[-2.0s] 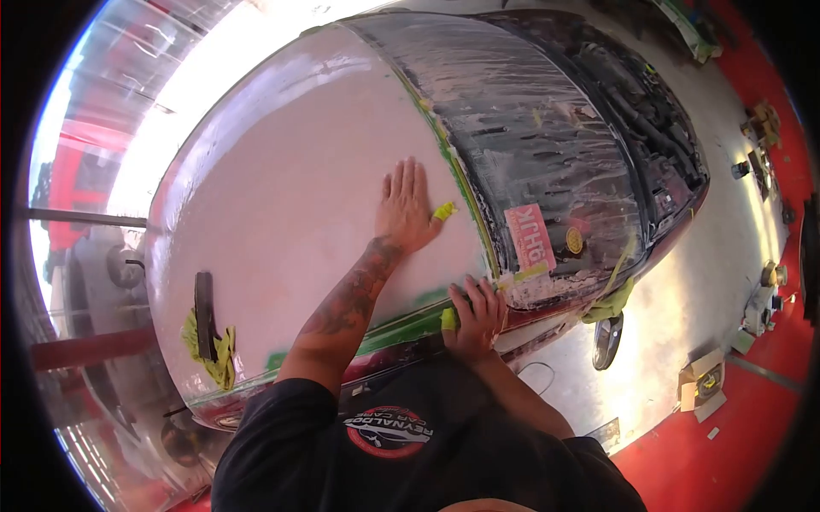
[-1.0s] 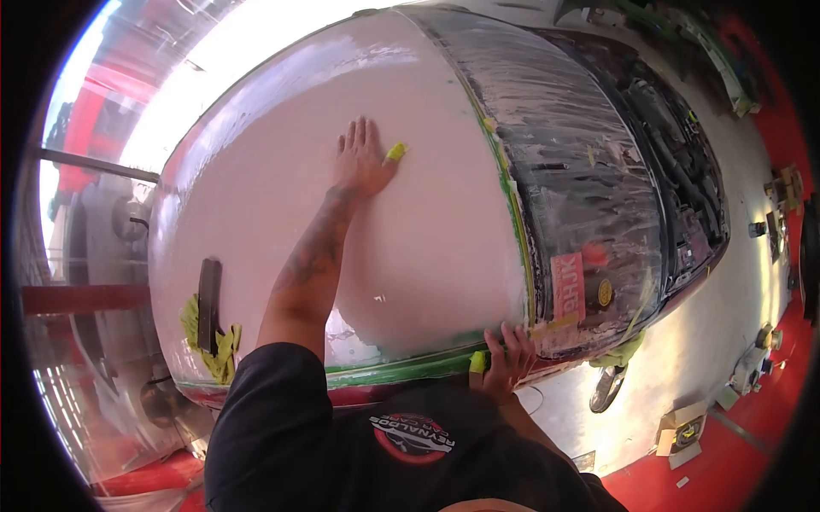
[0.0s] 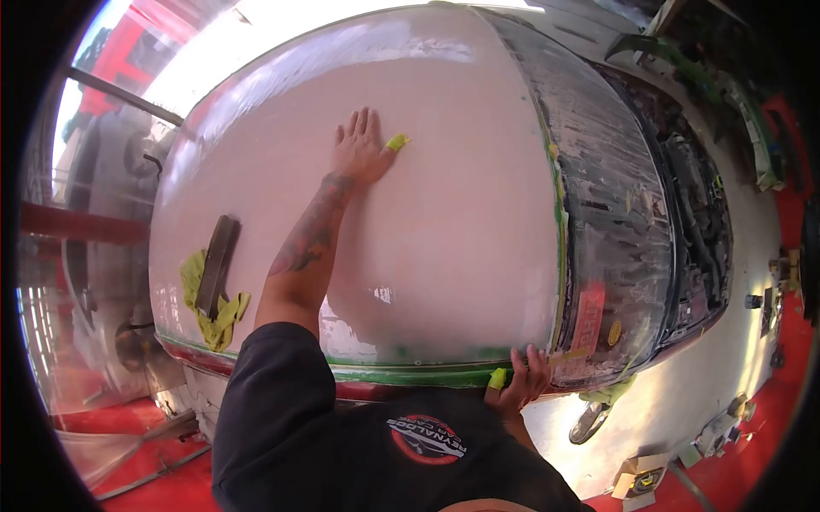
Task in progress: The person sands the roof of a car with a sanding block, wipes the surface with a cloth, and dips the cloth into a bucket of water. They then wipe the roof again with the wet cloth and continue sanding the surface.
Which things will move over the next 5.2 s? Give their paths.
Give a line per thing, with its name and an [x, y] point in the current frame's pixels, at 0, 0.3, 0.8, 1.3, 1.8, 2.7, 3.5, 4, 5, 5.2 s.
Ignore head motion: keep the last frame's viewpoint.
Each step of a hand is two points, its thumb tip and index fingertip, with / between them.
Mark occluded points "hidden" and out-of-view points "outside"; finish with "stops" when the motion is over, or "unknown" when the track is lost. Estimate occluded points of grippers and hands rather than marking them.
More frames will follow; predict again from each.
left hand: [398, 141]/[369, 112] [396, 145]/[367, 114] [368, 335]/[335, 289] [348, 143]/[320, 120] [355, 203]/[328, 168] [466, 158]/[444, 115] [443, 342]/[428, 288] [223, 254]/[212, 233] [218, 272]/[209, 243] [218, 273]/[210, 245]

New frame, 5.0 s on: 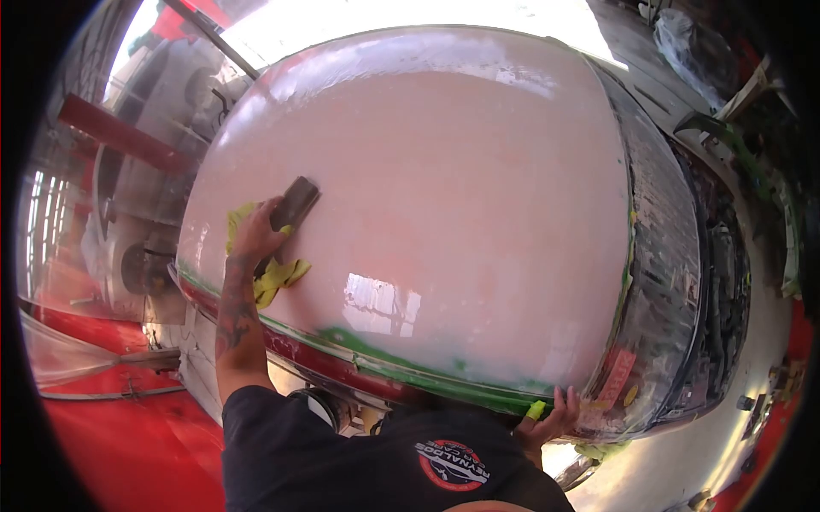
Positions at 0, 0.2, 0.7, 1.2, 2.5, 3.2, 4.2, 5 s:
long black sanding block: [278, 223] [279, 222] [286, 213] [533, 346] [442, 126] [457, 249] [371, 142] [493, 164]
left hand: [281, 230]/[281, 198] [281, 232]/[281, 200] [292, 229]/[292, 193] [507, 364]/[545, 334] [414, 156]/[419, 127] [420, 283]/[435, 243] [357, 173]/[361, 144] [461, 193]/[476, 157]
right hand: [536, 405]/[558, 390] [536, 405]/[558, 391] [542, 410]/[566, 395] [564, 413]/[590, 398] [475, 131]/[445, 124] [500, 254]/[471, 240] [421, 140]/[390, 136] [534, 176]/[504, 160]

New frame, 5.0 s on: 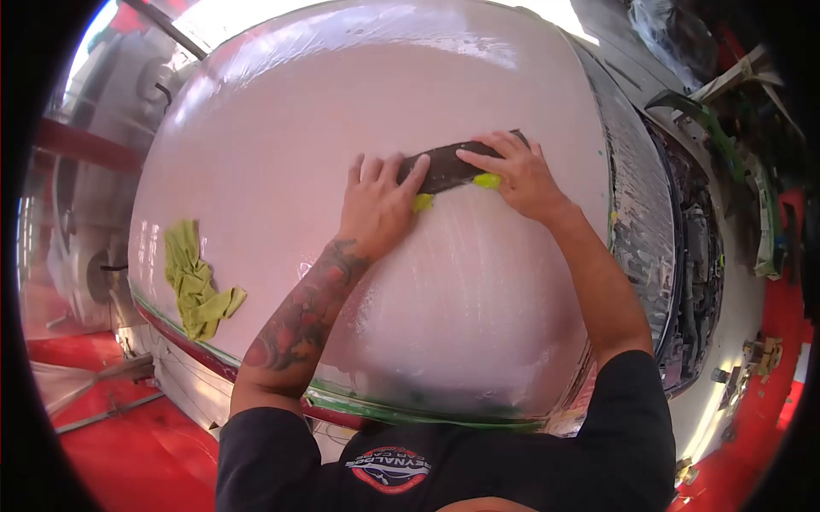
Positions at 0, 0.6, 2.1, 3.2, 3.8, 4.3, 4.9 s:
long black sanding block: [447, 166] [501, 366] [430, 96] [436, 70] [495, 361] [391, 91] [392, 319]
left hand: [408, 202]/[425, 157] [454, 389]/[483, 355] [398, 129]/[412, 93] [407, 91]/[420, 64] [445, 384]/[480, 349] [359, 118]/[369, 88] [351, 351]/[364, 311]
right hand: [499, 176]/[462, 158] [535, 371]/[515, 354] [482, 104]/[444, 91] [482, 81]/[451, 64] [531, 369]/[510, 351] [440, 98]/[403, 85] [438, 324]/[407, 309]

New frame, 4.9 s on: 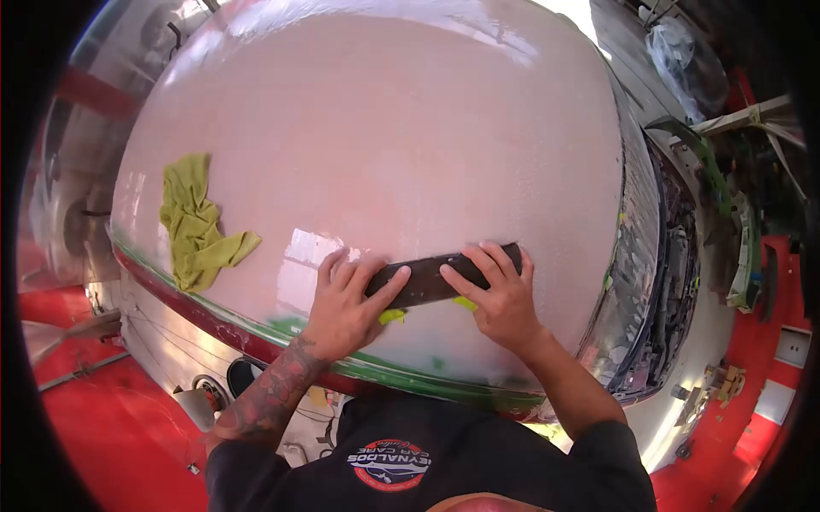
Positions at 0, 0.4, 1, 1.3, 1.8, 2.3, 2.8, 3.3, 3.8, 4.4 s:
long black sanding block: [430, 279] [370, 71] [394, 270] [357, 58] [428, 316] [343, 72] [447, 328] [343, 69] [427, 343] [352, 117]
left hand: [379, 310]/[407, 267] [339, 95]/[351, 64] [346, 305]/[370, 260] [319, 85]/[340, 55] [383, 346]/[401, 304] [315, 103]/[324, 71] [400, 356]/[423, 318] [312, 96]/[326, 65] [374, 369]/[401, 332] [316, 146]/[332, 110]
right hand: [472, 289]/[447, 270] [410, 84]/[385, 64] [442, 279]/[411, 260] [400, 66]/[373, 53] [470, 317]/[443, 301] [392, 73]/[356, 64] [489, 328]/[462, 315] [392, 73]/[360, 62] [466, 348]/[441, 334] [399, 130]/[372, 107]

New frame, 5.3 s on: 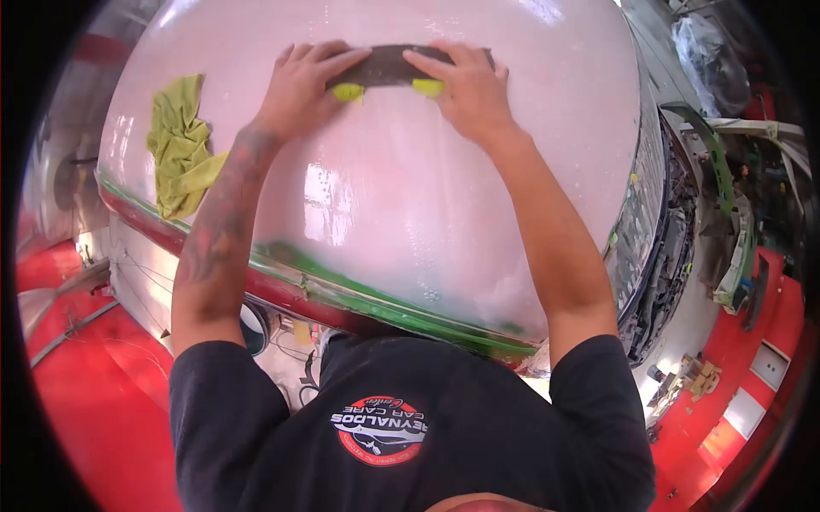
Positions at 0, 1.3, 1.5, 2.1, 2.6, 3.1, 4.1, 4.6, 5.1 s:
long black sanding block: [388, 65] [506, 302] [542, 207] [543, 185] [555, 70] [524, 155] [461, 175] [399, 76] [400, 184]
left hand: [347, 100]/[366, 58] [452, 311]/[499, 284] [489, 219]/[537, 188] [498, 202]/[535, 166] [516, 76]/[547, 54] [474, 169]/[518, 135] [406, 197]/[444, 153] [348, 101]/[378, 58] [349, 214]/[378, 165]
right hand: [442, 89]/[413, 61] [522, 319]/[516, 298] [568, 232]/[554, 203] [572, 211]/[557, 180] [586, 99]/[568, 69] [559, 186]/[541, 155] [503, 205]/[484, 172] [456, 98]/[422, 69] [452, 209]/[425, 177]

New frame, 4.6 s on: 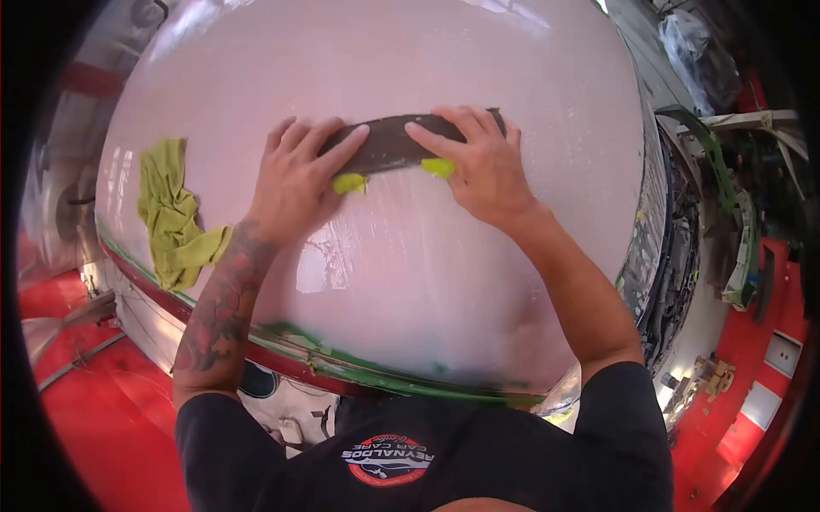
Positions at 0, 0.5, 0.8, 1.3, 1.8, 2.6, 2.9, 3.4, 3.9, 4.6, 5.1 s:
long black sanding block: [388, 143] [398, 267] [407, 307] [374, 58] [427, 307] [458, 305] [491, 248] [508, 131] [562, 270] [547, 330] [555, 86]
left hand: [336, 174]/[363, 126] [348, 298]/[373, 252] [354, 332]/[384, 292] [333, 90]/[351, 51] [368, 334]/[403, 292] [405, 339]/[438, 297] [427, 272]/[480, 229] [455, 147]/[496, 112] [509, 277]/[561, 252] [499, 335]/[550, 313] [513, 96]/[545, 72]
right hand: [453, 162]/[414, 132] [454, 285]/[424, 259] [458, 319]/[430, 298] [432, 74]/[396, 51] [474, 318]/[449, 300] [504, 322]/[480, 304] [533, 267]/[510, 240] [554, 160]/[527, 129] [576, 296]/[574, 266] [562, 347]/[561, 324] [590, 119]/[568, 88]

